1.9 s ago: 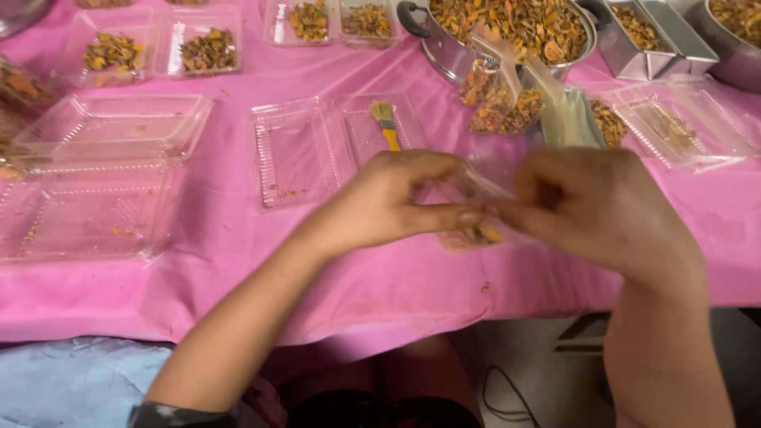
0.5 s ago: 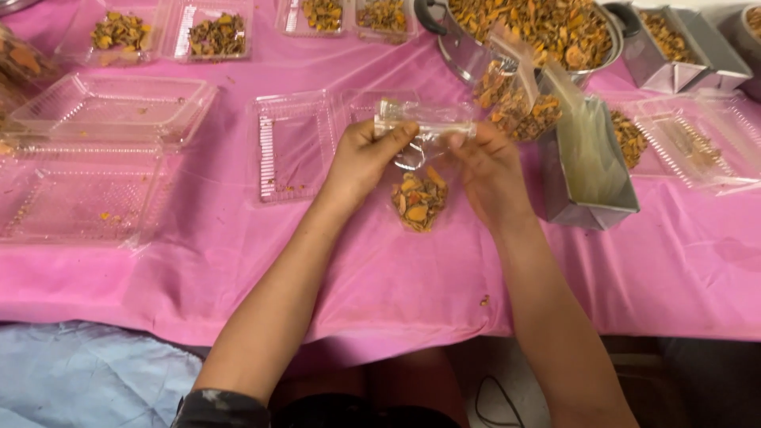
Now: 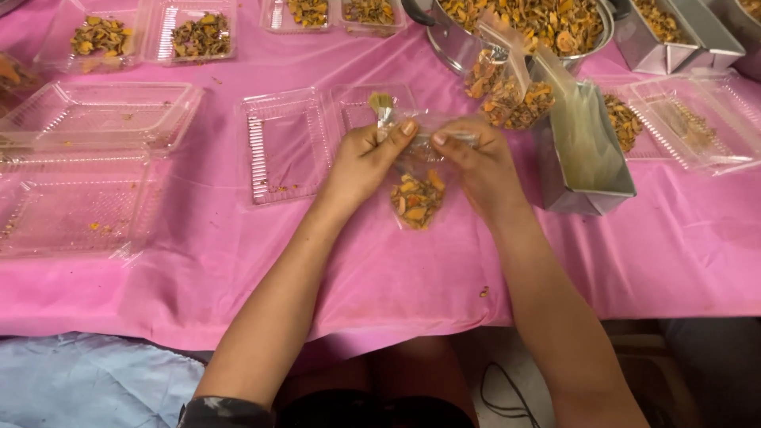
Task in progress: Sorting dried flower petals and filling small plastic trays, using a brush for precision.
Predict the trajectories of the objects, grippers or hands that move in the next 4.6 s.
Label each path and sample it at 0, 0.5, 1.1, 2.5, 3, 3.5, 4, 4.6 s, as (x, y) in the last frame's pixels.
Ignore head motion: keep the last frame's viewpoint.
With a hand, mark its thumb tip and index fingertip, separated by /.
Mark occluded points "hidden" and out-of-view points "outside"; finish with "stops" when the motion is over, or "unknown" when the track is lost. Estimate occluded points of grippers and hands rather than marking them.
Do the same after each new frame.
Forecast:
small zip bag of dried pieces: (417, 181) (552, 106) (530, 114) stops
yellow-handled brush: (383, 114) (383, 114) (383, 114) (384, 132) (425, 116) (396, 172) (457, 106) (453, 107)
empty clear clamshell tray: (329, 140) (329, 140) (329, 140) (335, 143) (369, 166) (373, 197) (380, 192) (125, 162)
left hand: (420, 125)/(407, 159) (429, 171)/(408, 162) (472, 204)/(469, 183) (259, 155)/(248, 133) (263, 135)/(239, 132) (326, 147)/(309, 152) (329, 146)/(323, 154) outside/(10, 125)
right hand: (429, 133)/(436, 134) (587, 83)/(599, 80) (419, 131)/(420, 123) (405, 160)/(404, 135) (456, 125)/(457, 115) (425, 160)/(427, 143) (467, 118)/(475, 123) (463, 118)/(472, 127)

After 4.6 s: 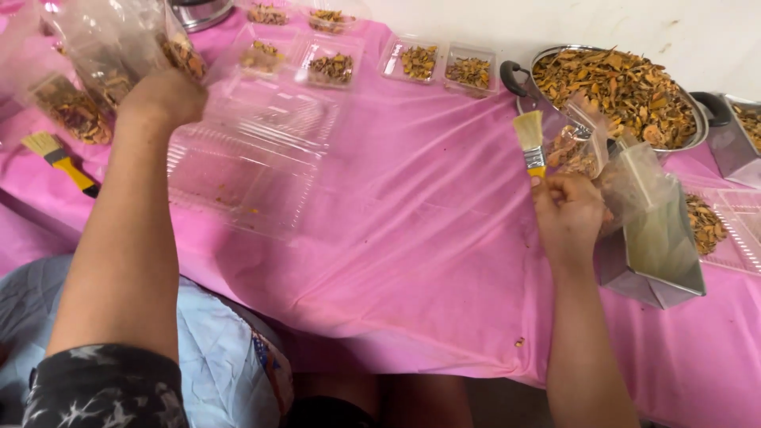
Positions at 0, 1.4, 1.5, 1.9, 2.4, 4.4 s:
yellow-handled brush: (535, 164) (472, 92) (468, 85) (463, 91) (448, 127) (466, 216)
empty clear clamshell tray: (256, 149) (249, 149) (245, 163) (225, 184) (208, 153) hidden
large empty clear clamshell tray: (232, 155) (246, 151) (243, 164) (223, 184) (205, 156) hidden
clear clamshell tray with dried pieces: (441, 67) (441, 67) (441, 67) (438, 77) (420, 112) (431, 193)
left hand: (192, 96)/(193, 104) (263, 199)/(268, 162) (253, 217)/(260, 186) (234, 243)/(236, 224) (212, 222)/(207, 180) (365, 174)/(365, 147)
right hand: (539, 181)/(545, 191) (478, 113)/(466, 102) (477, 104)/(466, 94) (461, 117)/(454, 97) (459, 163)/(452, 155) unknown

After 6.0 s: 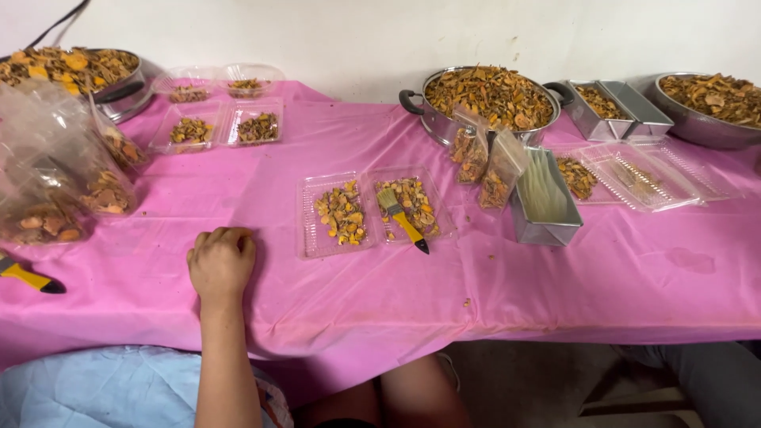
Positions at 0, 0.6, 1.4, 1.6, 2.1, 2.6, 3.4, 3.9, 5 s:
yellow-handled brush: (402, 219) (396, 210) (402, 220) (398, 216) (401, 215) (423, 174) (377, 179) (365, 188) (363, 185)
clear clamshell tray with dried pieces: (370, 212) (370, 212) (370, 212) (370, 212) (377, 217) (386, 219) (390, 215) (388, 216) (382, 215)
left hand: (246, 241)/(244, 237) (246, 239)/(245, 235) (434, 307)/(430, 311) (377, 193)/(376, 185) (316, 199)/(300, 191) (307, 203)/(298, 198) (312, 198)/(303, 183) stops

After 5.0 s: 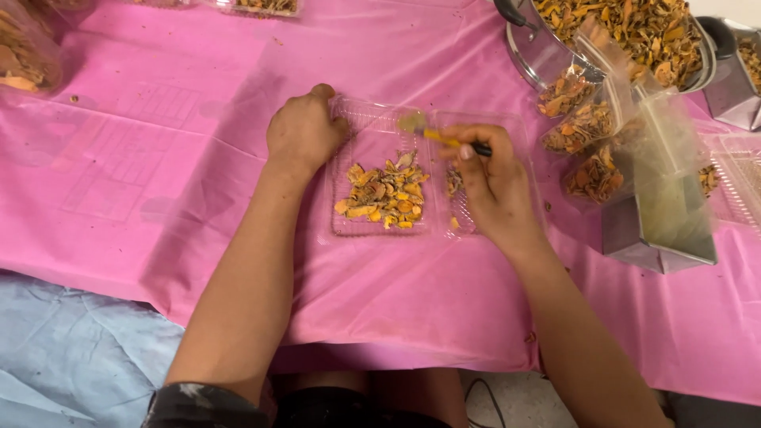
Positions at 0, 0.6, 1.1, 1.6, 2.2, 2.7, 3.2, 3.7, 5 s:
yellow-handled brush: (442, 138) (470, 151) (450, 140) (396, 145) (492, 140) (517, 143) (523, 154) (539, 148) (487, 198)
pale dried slice: hidden hidden hidden hidden hidden hidden (409, 190) (416, 157) (405, 142)
left hand: (342, 123)/(331, 97) (333, 129)/(332, 111) (333, 127)/(335, 114) (333, 120)/(336, 113) (332, 118)/(337, 107) (349, 122)/(336, 98) (395, 184)/(382, 187) (394, 152)/(398, 164) (391, 142)/(404, 139)
right hand: (473, 145)/(468, 137) (520, 157)/(521, 150) (495, 148)/(492, 139) (437, 132)/(431, 127) (547, 111)/(540, 115) (605, 121)/(591, 124) (592, 127)/(588, 131) (592, 140)/(610, 141) (515, 178)/(522, 172)

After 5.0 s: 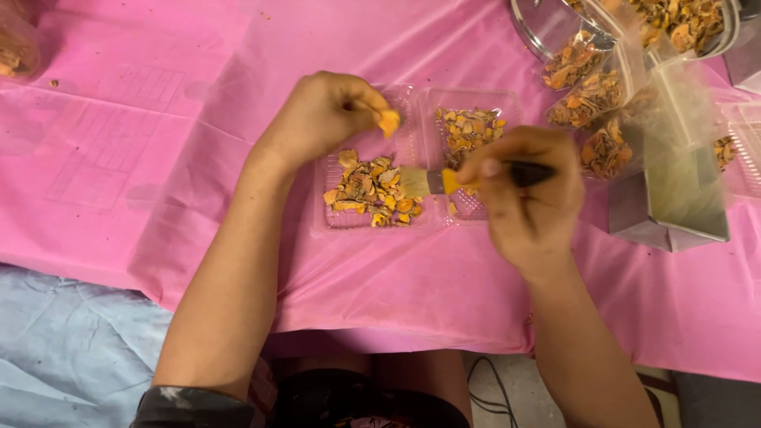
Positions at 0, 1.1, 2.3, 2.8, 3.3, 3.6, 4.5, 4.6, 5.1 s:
yellow-handled brush: (464, 178) (497, 144) (482, 141) (484, 138) (483, 142) (480, 130) (493, 135) (486, 136) (480, 157)
small dried orange slice: hidden (402, 139) (346, 111) hidden hidden hidden hidden hidden hidden
dried orange slice: hidden hidden hidden (358, 154) (375, 103) (383, 121) hidden hidden hidden
curved dried yellow slice: hidden hidden hidden hidden hidden hidden (395, 148) (394, 139) (387, 96)
left hand: (373, 121)/(387, 118) (405, 140)/(372, 154) (348, 129)/(335, 124) (347, 157)/(357, 160) (374, 107)/(380, 97) (381, 114)/(386, 106) (365, 155)/(356, 165) (372, 147)/(367, 160) (378, 99)/(384, 103)
right hand: (494, 155)/(503, 149) (539, 133)/(551, 132) (518, 143)/(526, 137) (527, 135)/(535, 132) (529, 164)/(525, 151) (520, 159)/(511, 142) (541, 138)/(541, 133) (530, 145)/(530, 136) (538, 152)/(539, 148)

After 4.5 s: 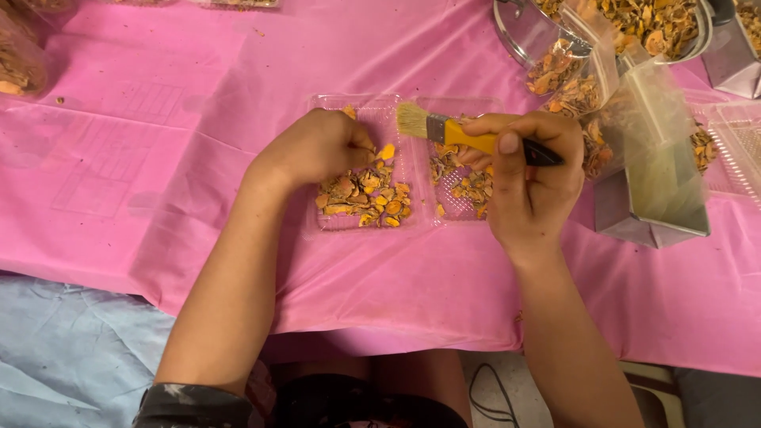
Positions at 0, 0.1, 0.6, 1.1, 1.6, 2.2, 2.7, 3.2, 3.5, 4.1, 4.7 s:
yellow-handled brush: (470, 134) (463, 135) (458, 155) (459, 142) (476, 133) (444, 160) (462, 139) (459, 145) (460, 149) (439, 169) (459, 149)
curved dried yellow slice: (385, 152) (383, 143) (375, 103) (355, 104) (358, 110) (358, 110) (358, 110) (358, 110) (358, 110) hidden hidden
round dried yellow slice: (378, 172) (378, 172) (378, 172) (378, 172) (383, 169) (366, 92) (342, 112) (342, 112) hidden hidden hidden
broad dried orange slice: hidden hidden hidden hidden hidden hidden hidden (353, 163) (371, 152) (357, 146) (349, 121)
left hand: (358, 160)/(349, 170) (363, 151)/(359, 164) (368, 106)/(373, 110) (344, 106)/(346, 112) (367, 162)/(367, 176) (365, 95)/(370, 96) (352, 177)/(328, 168) (349, 167)/(328, 172) (348, 155)/(368, 159) (349, 137)/(366, 138) (351, 129)/(341, 125)
right hand: (512, 135)/(515, 131) (503, 142)/(505, 134) (509, 147)/(512, 144) (508, 141)/(514, 137) (522, 130)/(526, 126) (482, 146)/(485, 141) (507, 134)/(509, 131) (506, 133)/(511, 133) (508, 133)/(515, 131) (479, 157)/(478, 146) (503, 145)/(505, 138)

